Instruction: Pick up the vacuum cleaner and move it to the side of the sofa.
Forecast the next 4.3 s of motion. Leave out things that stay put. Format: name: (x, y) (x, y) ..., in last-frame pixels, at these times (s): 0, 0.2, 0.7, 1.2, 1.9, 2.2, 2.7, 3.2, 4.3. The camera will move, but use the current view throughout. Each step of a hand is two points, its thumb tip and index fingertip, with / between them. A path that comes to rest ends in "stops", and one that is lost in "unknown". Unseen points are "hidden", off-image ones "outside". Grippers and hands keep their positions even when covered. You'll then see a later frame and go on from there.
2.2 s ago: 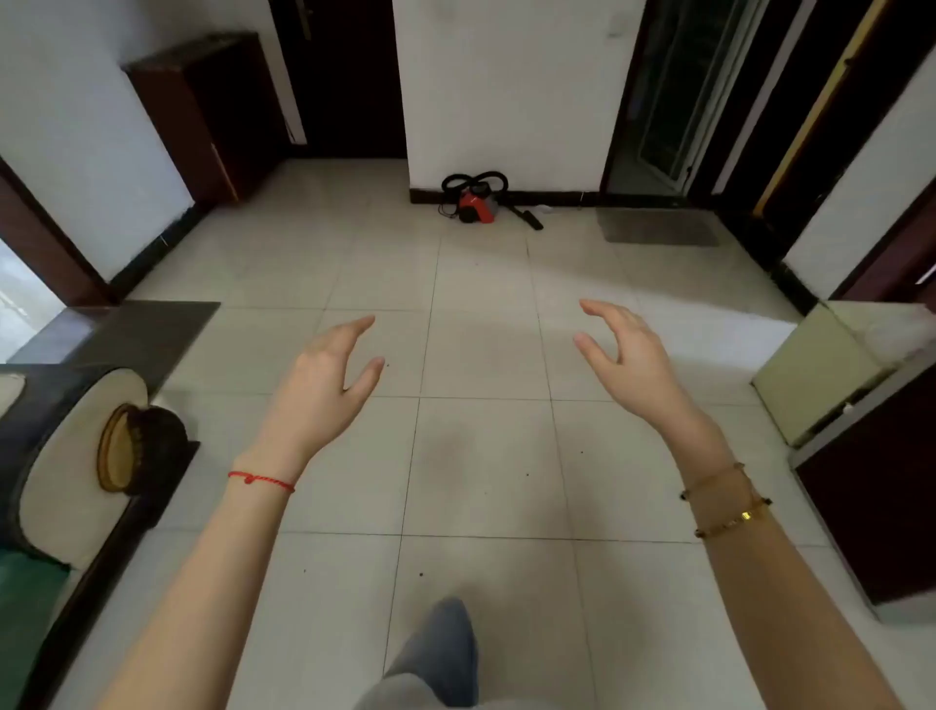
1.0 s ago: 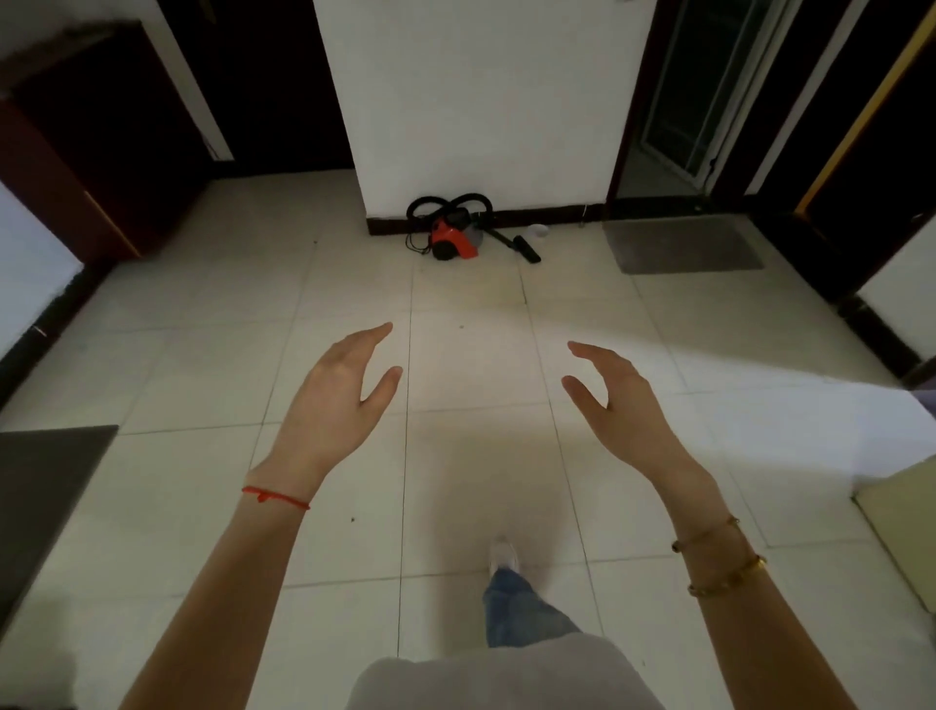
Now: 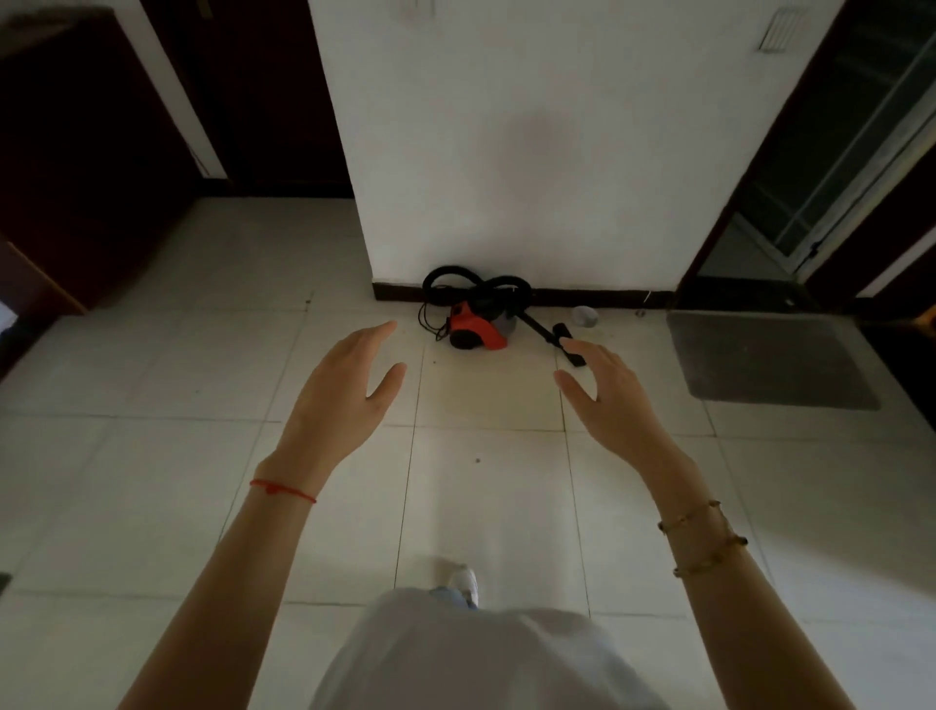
black ribbed vacuum hose with nozzle: (475, 283) (475, 283) (475, 283) (475, 283) (475, 283) (475, 283) (472, 279) (466, 284) (492, 231)
left hand: (403, 364)/(392, 317) (423, 271)/(417, 235) (459, 174)/(452, 155) (458, 174)/(453, 162) (469, 255)/(469, 246) (473, 279)/(473, 270) (476, 292)/(478, 282) (473, 294)/(477, 283) (488, 268)/(497, 259)
right hand: (557, 371)/(564, 339) (550, 294)/(556, 271) (548, 195)/(551, 183) (530, 188)/(533, 181) (509, 247)/(511, 242) (503, 264)/(504, 258) (487, 272)/(491, 267) (482, 292)/(483, 288) (507, 274)/(523, 250)

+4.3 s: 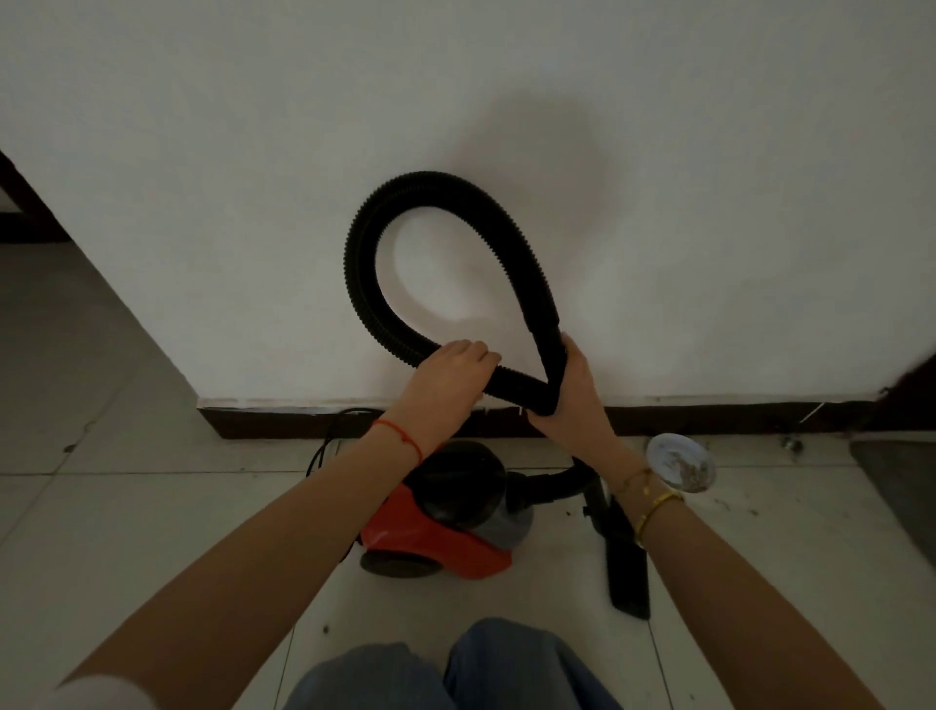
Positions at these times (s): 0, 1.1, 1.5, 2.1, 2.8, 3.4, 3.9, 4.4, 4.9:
black ribbed vacuum hose with nozzle: (468, 285) (457, 291) (452, 289) (448, 287) (443, 281) (438, 281) (438, 285) (440, 291) (441, 293)
black power cord with plug: (336, 436) (336, 436) (348, 429) (345, 427) (348, 426) (364, 417) (443, 411) (439, 432) (446, 434)
left hand: (459, 401)/(485, 372) (391, 446)/(383, 430) (367, 434)/(377, 437) (338, 427)/(342, 419) (350, 437)/(334, 424) (373, 411)/(374, 418) (438, 416)/(440, 381) (430, 453)/(426, 456) (425, 440)/(417, 445)
right hand: (519, 411)/(562, 339) (512, 384)/(539, 347) (512, 383)/(539, 345) (508, 382)/(534, 344) (506, 377)/(526, 340) (503, 378)/(527, 343) (501, 380)/(527, 347) stops

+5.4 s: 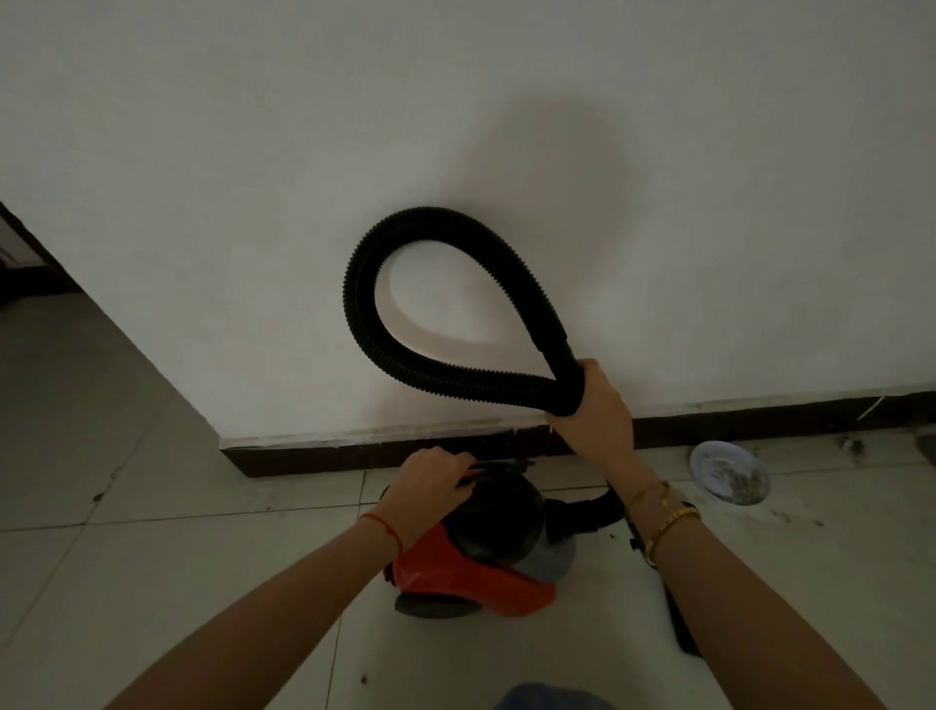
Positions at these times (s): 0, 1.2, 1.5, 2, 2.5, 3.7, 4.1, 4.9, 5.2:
black ribbed vacuum hose with nozzle: (465, 310) (459, 314) (456, 307) (450, 300) (438, 295) (449, 298) (442, 294) stops
black power cord with plug: (471, 467) (458, 440) (452, 436) (445, 436) (459, 438) stops
left hand: (478, 471)/(476, 452) (476, 503)/(468, 474) (488, 503)/(486, 473) (431, 452)/(419, 443) (424, 450)/(433, 439) (448, 442)/(444, 427) (439, 431)/(445, 420) (422, 444)/(431, 437) (436, 441)/(440, 426)
right hand: (543, 408)/(566, 372) (539, 409)/(564, 373) (539, 401)/(563, 367) (540, 392)/(562, 361) stops

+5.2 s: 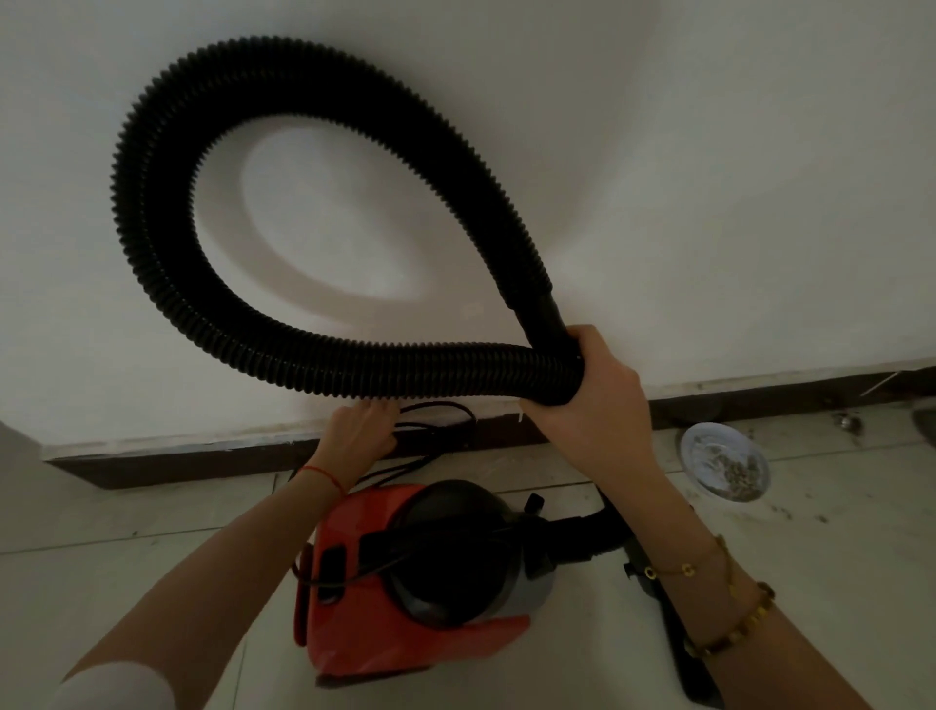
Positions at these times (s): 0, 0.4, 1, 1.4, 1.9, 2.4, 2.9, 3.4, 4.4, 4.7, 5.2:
red and black vacuum cleaner: (424, 575) (424, 575) (435, 586) (414, 621) hidden hidden hidden hidden hidden hidden hidden
black ribbed vacuum hose with nozzle: (351, 227) (368, 237) (385, 260) outside hidden hidden hidden hidden hidden hidden hidden
black power cord with plug: (407, 436) (427, 465) (453, 503) (415, 485) hidden hidden hidden hidden hidden hidden hidden
left hand: (368, 443)/(374, 422) (443, 468)/(440, 480) (465, 554)/(456, 508) (450, 586)/(455, 491) unknown
right hand: (515, 386)/(546, 338) (519, 392)/(552, 342) (540, 404)/(553, 355) (703, 298)/(717, 200) unknown

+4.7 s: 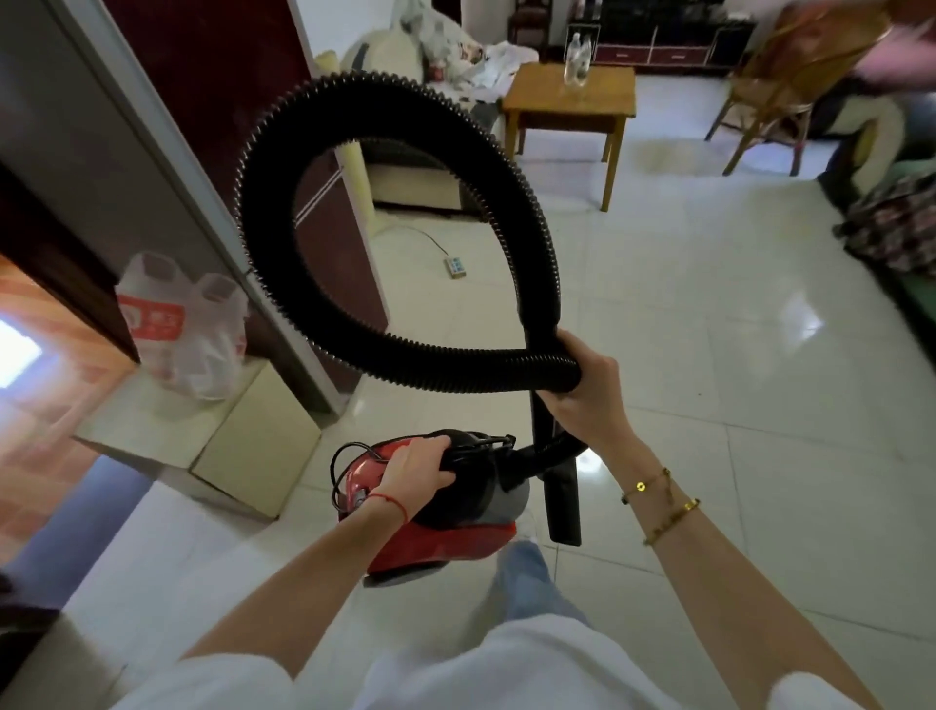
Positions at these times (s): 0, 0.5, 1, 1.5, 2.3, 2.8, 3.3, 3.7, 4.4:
red and black vacuum cleaner: (436, 501) (478, 335) (490, 241) (493, 182) (513, 133) (500, 144) (494, 192) (489, 215) (490, 217)
black ribbed vacuum hose with nozzle: (407, 237) (470, 85) (483, 26) outside outside (482, 31) (479, 91) (477, 122) (474, 130)
black power cord with plug: (453, 444) (489, 276) (498, 189) (502, 134) (513, 92) (497, 110) (487, 163) (483, 189) (483, 194)
left hand: (451, 469)/(451, 453) (487, 294)/(484, 289) (497, 201)/(494, 198) (503, 143)/(500, 141) (517, 98)/(513, 98) (505, 112)/(500, 113) (495, 166)/(487, 165) (490, 192)/(485, 192) (497, 194)/(487, 194)
right hand: (537, 377)/(537, 334) (548, 194)/(546, 167) (541, 110)/(541, 90) (539, 66)/(539, 49) (533, 31)/(529, 21) (516, 54)/(512, 47) (507, 114)/(503, 106) (502, 146)/(500, 137) (493, 154)/(494, 139)

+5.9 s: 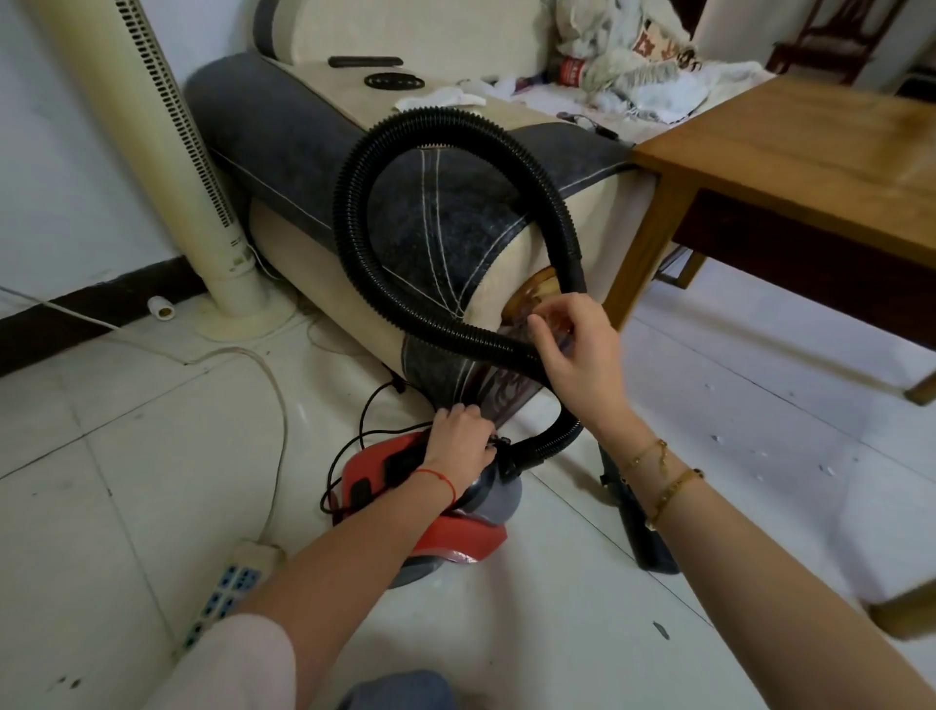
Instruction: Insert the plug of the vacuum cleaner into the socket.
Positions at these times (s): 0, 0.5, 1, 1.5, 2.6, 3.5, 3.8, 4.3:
black power cord with plug: (490, 441) (487, 417) (322, 417) (180, 503) (168, 613) (176, 613) (176, 616) (188, 610)
left hand: (495, 438)/(489, 424) (435, 425)/(443, 406) (283, 491)/(291, 495) (159, 659)/(132, 636) (216, 621)/(179, 602) (219, 622)/(182, 606) (216, 621)/(180, 603) (170, 624)/(145, 578)
right hand: (533, 316)/(538, 316) (504, 334)/(509, 361) (314, 435)/(314, 472) (209, 511)/(205, 519) (185, 577)/(190, 584) (173, 591)/(192, 584) (182, 592)/(188, 594) (147, 576)/(156, 560)

